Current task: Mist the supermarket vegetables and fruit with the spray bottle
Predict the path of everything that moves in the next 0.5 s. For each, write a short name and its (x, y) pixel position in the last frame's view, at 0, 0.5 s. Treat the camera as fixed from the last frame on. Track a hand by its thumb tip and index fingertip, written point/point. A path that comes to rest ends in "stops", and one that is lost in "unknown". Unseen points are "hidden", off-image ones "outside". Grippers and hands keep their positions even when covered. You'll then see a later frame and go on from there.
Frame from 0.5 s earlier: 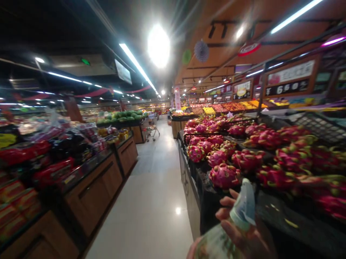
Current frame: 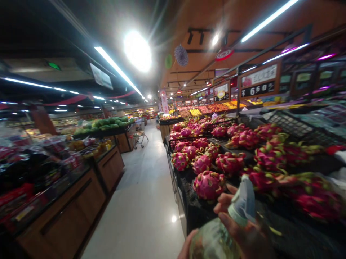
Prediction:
clear yellow-green spray bottle: (223, 232) (254, 216)
right hand: (220, 211)/(222, 199) (258, 190)/(258, 186)

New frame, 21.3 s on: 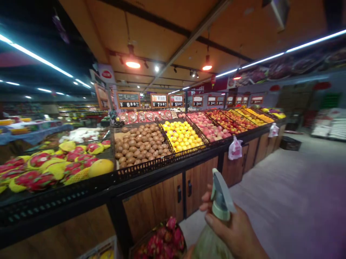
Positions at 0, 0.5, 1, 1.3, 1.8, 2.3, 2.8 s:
clear yellow-green spray bottle: (215, 232) (195, 172) (178, 150) (175, 145) (173, 143) (172, 143) (176, 141)
right hand: (206, 214)/(203, 203) (187, 159)/(186, 156) (173, 136)/(173, 136) (168, 133)/(168, 132) (167, 130)/(163, 130) (164, 131)/(160, 131) (171, 129)/(166, 129)

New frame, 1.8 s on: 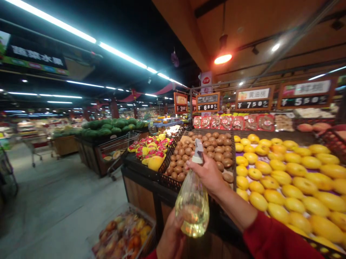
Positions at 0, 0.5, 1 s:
clear yellow-green spray bottle: (193, 193) (190, 192) (205, 194)
left hand: (182, 212)/(193, 203) (181, 210)/(192, 204) (193, 213)/(203, 199)
right hand: (187, 160)/(189, 157) (181, 161)/(184, 156) (200, 162)/(203, 156)

